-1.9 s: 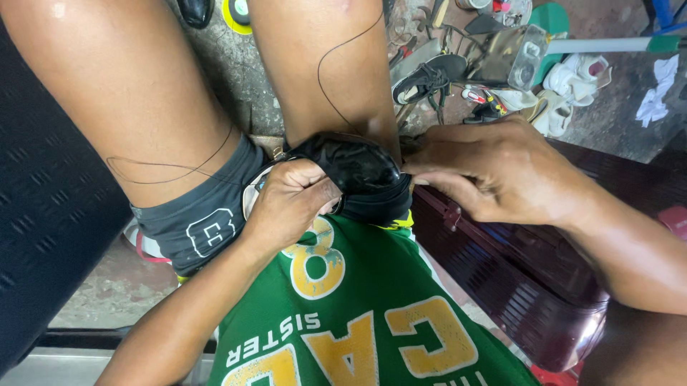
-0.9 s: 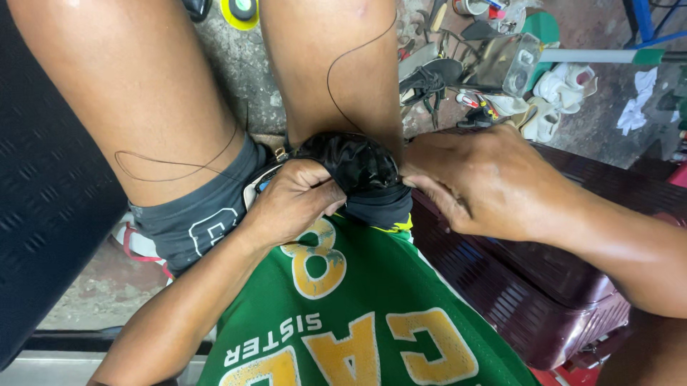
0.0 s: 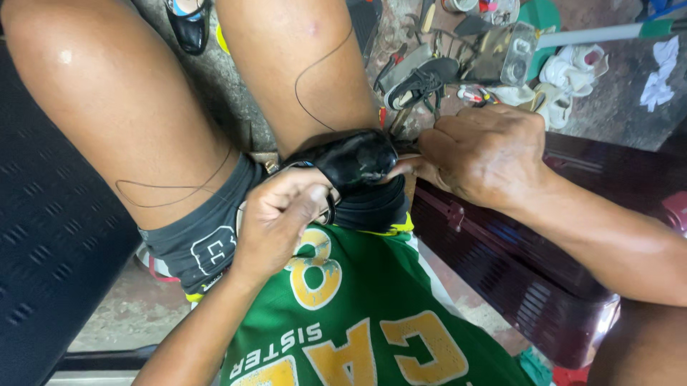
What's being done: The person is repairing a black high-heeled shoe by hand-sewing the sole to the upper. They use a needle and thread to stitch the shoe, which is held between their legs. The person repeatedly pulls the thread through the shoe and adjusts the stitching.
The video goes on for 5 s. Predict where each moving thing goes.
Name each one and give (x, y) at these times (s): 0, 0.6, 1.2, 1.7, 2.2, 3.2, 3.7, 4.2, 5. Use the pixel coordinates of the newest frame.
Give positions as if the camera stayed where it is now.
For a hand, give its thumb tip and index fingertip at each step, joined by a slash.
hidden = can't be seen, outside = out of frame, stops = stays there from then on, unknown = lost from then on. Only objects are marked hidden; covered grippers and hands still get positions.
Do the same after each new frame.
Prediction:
black high-heeled shoe: (341, 161) (324, 165) (324, 161) (325, 151) (325, 151) (325, 151) (325, 151) (325, 151) (308, 156)
stitching awl: (408, 158) hidden hidden hidden hidden hidden (495, 22) (460, 54) (381, 126)
black thread: (297, 86) (295, 85) (290, 83) (297, 82) (331, 84) (367, 170) (346, 185) (369, 125) (175, 178)
left hand: (320, 193)/(330, 186) (301, 182)/(312, 172) (284, 181)/(305, 171) (389, 210)/(381, 168) (396, 164)/(400, 142) (390, 196)/(412, 101) (373, 195)/(362, 76) (378, 166)/(362, 37) (253, 192)/(241, 170)
right hand: (400, 168)/(447, 158) (387, 173)/(402, 159) (418, 155)/(437, 128) (442, 163)/(445, 148) (426, 206)/(425, 186) (378, 158)/(381, 148) outside (430, 107)/(415, 94) (347, 166)/(342, 104)

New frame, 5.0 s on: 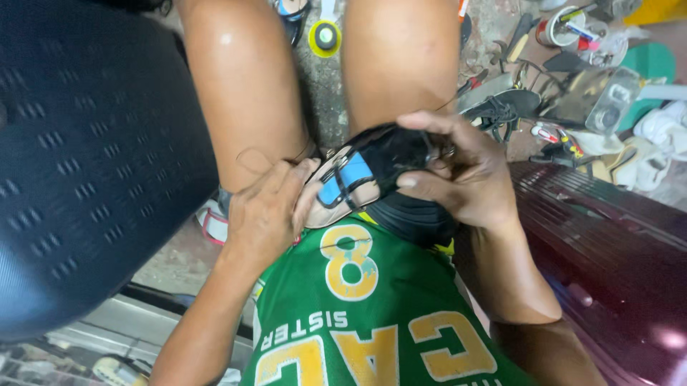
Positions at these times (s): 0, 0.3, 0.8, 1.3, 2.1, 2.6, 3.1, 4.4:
black high-heeled shoe: (370, 166) (364, 167) (365, 166) (365, 169) (366, 166) (365, 167) (358, 166) (356, 173)
stitching awl: (448, 152) (453, 150) (446, 146) (445, 154) (439, 150) (439, 163) (412, 143) (477, 106)
black thread: (252, 161) (276, 142) (452, 126) (446, 127) (254, 172) (234, 171) (413, 115) (422, 86)
left hand: (313, 187)/(308, 165) (274, 178)/(275, 177) (293, 163)/(295, 165) (343, 158)/(331, 147) (184, 178)/(177, 188) (341, 167)/(321, 172) (341, 171)/(326, 197) (337, 182)/(323, 168)
right hand: (405, 183)/(414, 124) (406, 175)/(414, 117) (404, 174)/(411, 118) (401, 174)/(404, 120) (389, 174)/(394, 121) (401, 196)/(423, 101) (390, 197)/(405, 104) (460, 113)/(445, 149)

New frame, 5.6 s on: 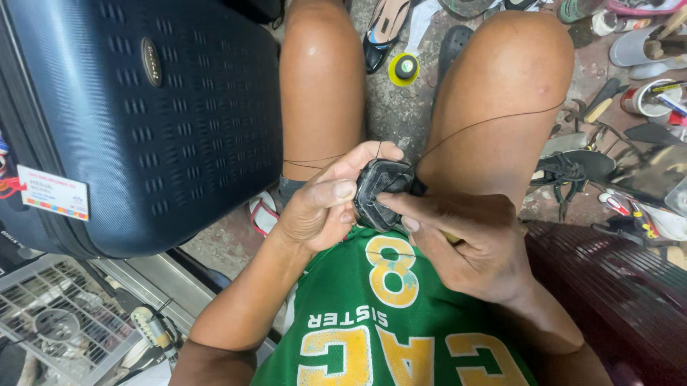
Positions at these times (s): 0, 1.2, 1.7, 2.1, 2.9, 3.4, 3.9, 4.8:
black high-heeled shoe: (381, 195) (426, 162) (421, 160) (420, 159) (421, 160) (421, 160) (421, 160) (424, 147)
stitching awl: (445, 234) hidden (510, 203) (522, 205) (545, 208) (554, 205) (542, 216) (484, 186)
black thread: (472, 124) (472, 124) (472, 124) (472, 124) (310, 148) (295, 143) (306, 151) (304, 154)
left hand: (350, 188)/(396, 153) (455, 194)/(455, 140) (450, 190)/(444, 138) (447, 186)/(445, 133) (270, 147)/(259, 120) (351, 178)/(341, 176) (413, 162)/(420, 175) (431, 177)/(448, 180)
right hand: (410, 218)/(389, 195) (508, 222)/(485, 184) (484, 197)/(471, 183) (479, 200)/(474, 190) (516, 208)/(507, 193) (530, 213)/(519, 200) (520, 214)/(510, 199) (512, 217)/(494, 177)

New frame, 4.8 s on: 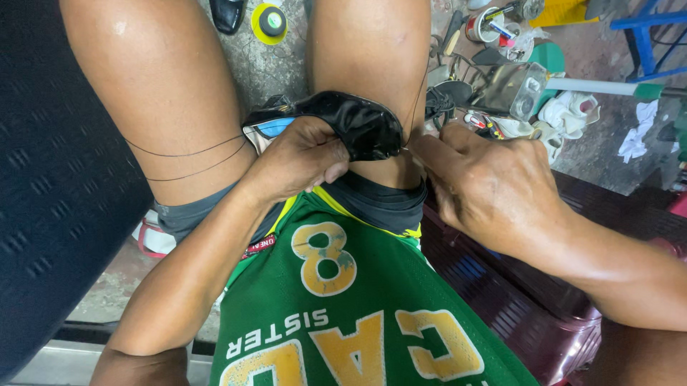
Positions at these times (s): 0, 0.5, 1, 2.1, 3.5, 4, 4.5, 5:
black high-heeled shoe: (338, 120) (336, 124) (341, 132) (333, 133) (377, 133) stops
stitching awl: (410, 150) hidden hidden (399, 169) (513, 142) (504, 139) (496, 136) (452, 166)
black thread: (193, 153) (190, 153) (187, 151) (190, 148) (398, 111) (384, 197) (398, 142) (387, 210)
left hand: (353, 149)/(369, 148) (344, 154)/(350, 166) (343, 160)/(337, 174) (325, 159)/(327, 164) (389, 178)/(387, 168) (387, 206)/(402, 166) (412, 218)/(420, 128) (410, 219)/(404, 115)
right hand: (439, 172)/(417, 140) (425, 178)/(408, 150) (431, 179)/(419, 159) (417, 184)/(422, 167) (447, 222)/(445, 151) (444, 195)/(445, 185) (423, 138)/(426, 139) unknown

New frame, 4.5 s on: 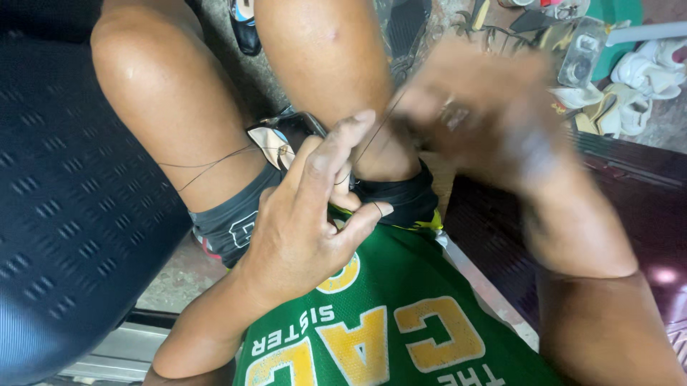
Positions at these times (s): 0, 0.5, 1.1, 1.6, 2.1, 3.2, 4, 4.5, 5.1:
black high-heeled shoe: (290, 139) (290, 139) (290, 139) (290, 139) (303, 129) (316, 128) (344, 117) (345, 117) (344, 127)
stitching awl: (451, 114) (423, 152) (401, 183) (374, 171) hidden (416, 129) (439, 114) (427, 127) (444, 152)
black thread: (374, 134) (366, 204) (355, 124) (372, 83) (227, 160) (192, 140) (191, 135) (206, 136) (401, 90)
left hand: (380, 210)/(358, 119) (378, 210)/(338, 109) (375, 197)/(329, 88) (277, 173)/(253, 130) (203, 176)/(194, 209) (188, 154)/(185, 194) (328, 129)/(316, 112) (324, 138)/(300, 160) (317, 144)/(286, 168)

